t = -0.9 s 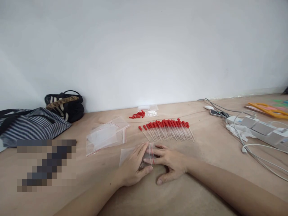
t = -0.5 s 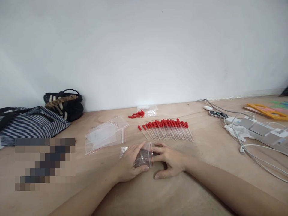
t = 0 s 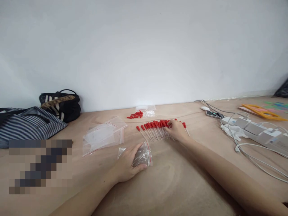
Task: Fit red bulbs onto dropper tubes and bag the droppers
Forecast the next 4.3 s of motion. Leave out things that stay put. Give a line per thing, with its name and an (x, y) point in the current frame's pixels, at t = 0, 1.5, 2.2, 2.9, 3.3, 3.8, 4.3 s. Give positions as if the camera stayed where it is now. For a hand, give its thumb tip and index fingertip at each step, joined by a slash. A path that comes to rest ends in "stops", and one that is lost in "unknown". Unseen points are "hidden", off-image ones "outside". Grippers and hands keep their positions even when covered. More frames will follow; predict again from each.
clear zip bag: (138, 156) (141, 158) (144, 160) (151, 159) stops
red-bulb dropper: (166, 128) (146, 159) (143, 162) (147, 158) stops
red-bulb dropper: hidden hidden hidden hidden (173, 128) (172, 136) (159, 151)
left hand: (145, 165)/(144, 143) (150, 169)/(147, 142) (140, 170)/(142, 149) (148, 166)/(149, 147) stops
right hand: (167, 127)/(168, 126) (155, 157)/(152, 152) (153, 159)/(153, 158) (168, 123)/(169, 120) (166, 121)/(167, 121) (178, 121)/(178, 120) (167, 143)/(168, 142)

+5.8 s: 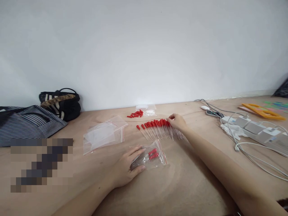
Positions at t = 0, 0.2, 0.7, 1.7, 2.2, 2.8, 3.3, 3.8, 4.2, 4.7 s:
red-bulb dropper: (171, 127) (174, 129) (166, 146) (146, 151) (146, 151) (146, 151) (146, 151) hidden hidden hidden
red-bulb dropper: hidden hidden hidden hidden (179, 127) (173, 133) (166, 146) (153, 158) (148, 160) (148, 160)
right hand: (168, 118)/(169, 119) (173, 115)/(174, 117) (172, 134)/(174, 137) (158, 153)/(159, 154) (175, 119)/(177, 120) (178, 119)/(177, 121) (172, 136)/(172, 137) (161, 156)/(158, 157) (156, 162)/(160, 160) (158, 160)/(162, 159)

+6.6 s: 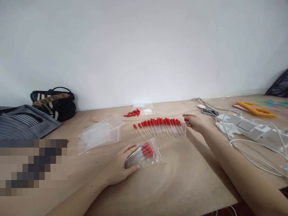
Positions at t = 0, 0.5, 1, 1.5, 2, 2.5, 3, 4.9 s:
clear zip bag: (144, 154) (144, 154) (144, 154) (142, 155) (139, 155) (140, 149) (139, 143) (141, 140)
red-bulb dropper: hidden (168, 139) (154, 153) (143, 161) (138, 161) hidden hidden hidden

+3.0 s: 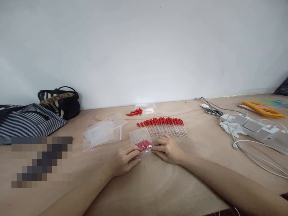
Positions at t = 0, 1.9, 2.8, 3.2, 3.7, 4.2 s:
right hand: (153, 151)/(151, 151) (155, 144)/(156, 146) (148, 146)/(150, 148) (150, 145)/(149, 146) (149, 145)/(148, 146) (147, 146)/(147, 147)

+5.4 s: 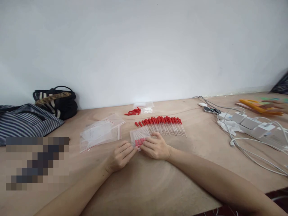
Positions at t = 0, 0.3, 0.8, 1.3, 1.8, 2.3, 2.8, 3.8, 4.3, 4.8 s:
clear zip bag: (140, 138) (137, 138) (132, 135) (122, 127) stops
clear zip bag: hidden hidden hidden hidden (101, 132) (128, 142) (134, 147) (131, 151) (134, 151) (134, 151)
left hand: (133, 151)/(138, 151) (131, 149)/(131, 154) (128, 144)/(133, 142) (121, 130)/(121, 128) (105, 130)/(104, 135) (122, 146)/(131, 142) (136, 163)/(140, 145) (146, 163)/(142, 142) (143, 161)/(142, 139) (144, 162)/(144, 140)
right hand: (143, 146)/(144, 147) (152, 140)/(151, 142) (149, 142)/(153, 142) (154, 141)/(158, 145) (153, 141)/(157, 145) (156, 136)/(158, 138) (151, 151)/(149, 149) (152, 175)/(144, 158) (153, 170)/(147, 157) (180, 123)/(183, 120)

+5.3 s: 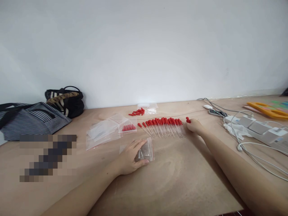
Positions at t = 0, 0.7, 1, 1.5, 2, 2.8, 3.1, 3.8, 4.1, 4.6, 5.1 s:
clear zip bag: (139, 151) (138, 151) (138, 151) (138, 151) (138, 151) (138, 151) (138, 151) (138, 152) (138, 152) (140, 152) (144, 155)
pair of red-bulb droppers: (188, 127) (165, 135) (167, 138) (173, 135) (163, 145) (145, 150) (145, 150) (145, 150) (145, 150) (143, 154) (143, 154)
red-bulb dropper: (187, 127) (164, 135) (164, 138) (162, 139) (161, 146) (161, 146) (162, 146) (160, 149) (148, 154) (143, 157) (144, 158)
right hand: (185, 123)/(187, 125) (166, 127)/(166, 130) (167, 137)/(170, 136) (171, 135)/(173, 133) (163, 145)/(167, 143) (161, 156)/(160, 144) (172, 146)/(173, 145) (167, 150)/(168, 149) (156, 161)/(153, 147) (152, 156)/(151, 153) (154, 157)/(153, 150)

